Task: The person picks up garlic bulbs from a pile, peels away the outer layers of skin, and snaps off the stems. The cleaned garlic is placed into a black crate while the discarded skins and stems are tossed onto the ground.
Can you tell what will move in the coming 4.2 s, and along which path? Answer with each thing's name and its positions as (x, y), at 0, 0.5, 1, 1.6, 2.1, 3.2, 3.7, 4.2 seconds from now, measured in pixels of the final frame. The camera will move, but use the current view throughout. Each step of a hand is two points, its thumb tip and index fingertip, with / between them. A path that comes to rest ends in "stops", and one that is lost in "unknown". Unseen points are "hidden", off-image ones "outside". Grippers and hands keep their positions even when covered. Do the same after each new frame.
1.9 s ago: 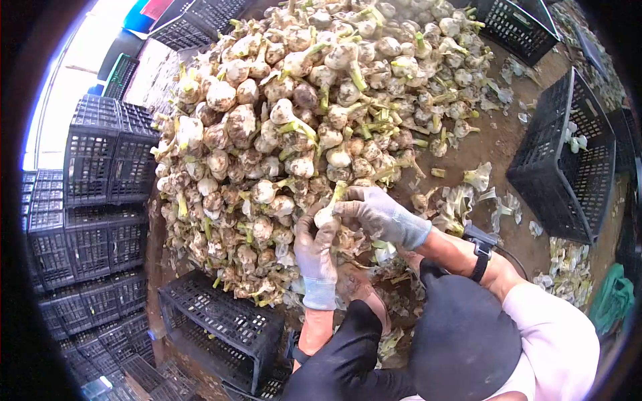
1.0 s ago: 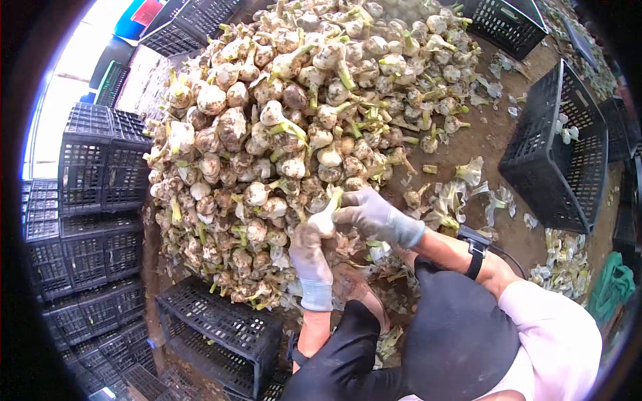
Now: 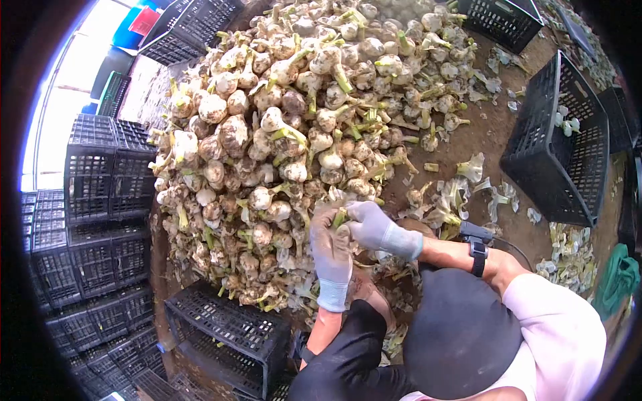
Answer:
garlic bulb with green stem: (332, 227) (335, 237) (317, 239) (330, 233) (308, 244) (404, 212) hidden hidden
left hand: (337, 222)/(325, 213) (337, 230)/(331, 222) (291, 232)/(309, 221) (322, 227)/(318, 214) (283, 241)/(295, 226) (329, 244)/(335, 242) (360, 243)/(366, 239) (351, 219)/(364, 210)
right hand: (344, 222)/(344, 220) (353, 235)/(348, 232) (362, 216)/(361, 212) (344, 225)/(335, 212) (451, 217)/(456, 215) (403, 226)/(387, 207) (419, 164)/(409, 150) (402, 191)/(392, 188)

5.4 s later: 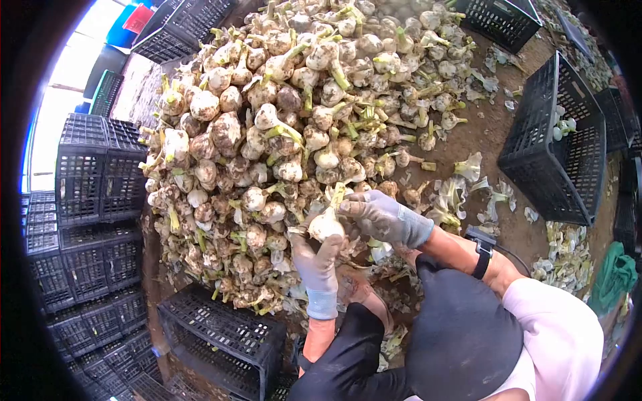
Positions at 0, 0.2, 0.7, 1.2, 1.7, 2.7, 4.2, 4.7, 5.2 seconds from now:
large garlic bulb with thick stem: (326, 228) (325, 226) (325, 228) (322, 237) (322, 226) (331, 247) (323, 244) (320, 244) (305, 255)
left hand: (336, 237)/(317, 217) (331, 235)/(315, 219) (321, 232)/(320, 222) (294, 230)/(333, 227) (307, 227)/(322, 219) (301, 241)/(312, 229) (309, 224)/(303, 230) (293, 231)/(306, 232) (281, 245)/(286, 240)
right hand: (342, 210)/(349, 225) (340, 208)/(345, 222) (340, 210)/(339, 216) (345, 226)/(338, 222) (347, 231)/(341, 224) (380, 256)/(377, 252) (336, 247)/(341, 233) (355, 249)/(349, 239) (397, 237)/(391, 232)

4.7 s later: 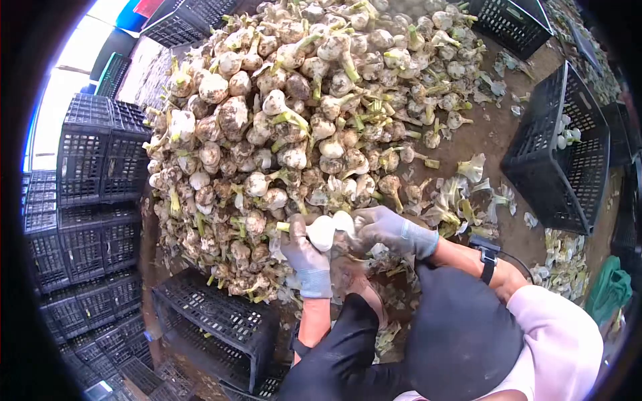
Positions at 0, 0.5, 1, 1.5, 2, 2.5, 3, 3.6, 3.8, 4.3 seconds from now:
large garlic bulb with thick stem: (320, 233) (305, 243) (185, 323) hidden hidden hidden hidden hidden hidden hidden
small garlic bulb with thin stem: (406, 154) (406, 154) (377, 181) (339, 213) (323, 213) (322, 213) (324, 228) (330, 228) (320, 239) (333, 222)
left hand: (294, 218)/(307, 220) (280, 232)/(286, 227) (194, 284)/(193, 276) (329, 209)/(341, 200) (329, 216)/(313, 201) (332, 214)/(312, 202) (308, 216)/(323, 206) (329, 219)/(331, 212) (312, 219)/(317, 216) (336, 222)/(331, 204)
right hand: (355, 239)/(349, 229) (397, 230)/(392, 225) (431, 163)/(428, 153) (359, 196)/(348, 176) (338, 202)/(339, 211) (335, 203)/(333, 207) (358, 190)/(339, 184) (343, 228)/(324, 215) (345, 228)/(335, 206) (344, 206)/(342, 210)

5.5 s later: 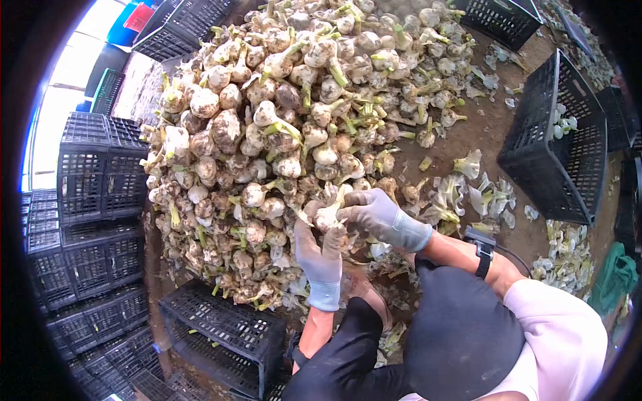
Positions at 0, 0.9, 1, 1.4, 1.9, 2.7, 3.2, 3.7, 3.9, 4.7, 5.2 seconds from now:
small garlic bulb with thin stem: (328, 219) (329, 223) (328, 224) (326, 228) (332, 236) (326, 234) (321, 227) (328, 227) (330, 230) (326, 226) (316, 230)
left hand: (337, 225)/(312, 207) (320, 221)/(318, 210) (316, 221)/(322, 214) (314, 223)/(317, 220) (312, 224)/(320, 220) (302, 227)/(317, 220) (301, 229)/(308, 213) (310, 223)/(320, 210) (309, 224)/(323, 211) (314, 225)/(319, 212) (295, 231)/(306, 215)
right hand: (340, 213)/(340, 220) (344, 219)/(340, 217) (346, 216)/(341, 215) (348, 220)/(345, 220) (338, 230)/(336, 214) (358, 213)/(353, 200) (355, 214)/(350, 203) (334, 225)/(328, 216) (339, 227)/(333, 220) (343, 219)/(337, 206) (366, 233)/(358, 225)

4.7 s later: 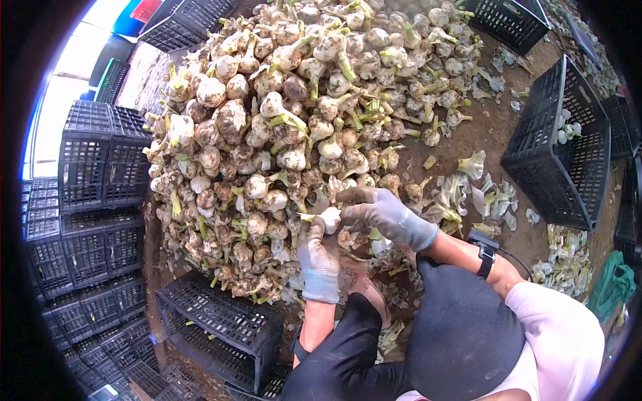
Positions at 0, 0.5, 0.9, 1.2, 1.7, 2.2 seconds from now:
left hand: (317, 218)/(322, 206) (298, 223)/(309, 207) (310, 220)/(319, 215) (308, 219)/(321, 214) (308, 221)/(321, 214) (314, 218)/(323, 211)
right hand: (347, 213)/(341, 200) (369, 229)/(360, 221) (338, 217)/(335, 222) (336, 221)/(336, 225) (342, 214)/(339, 219) (349, 219)/(342, 205)

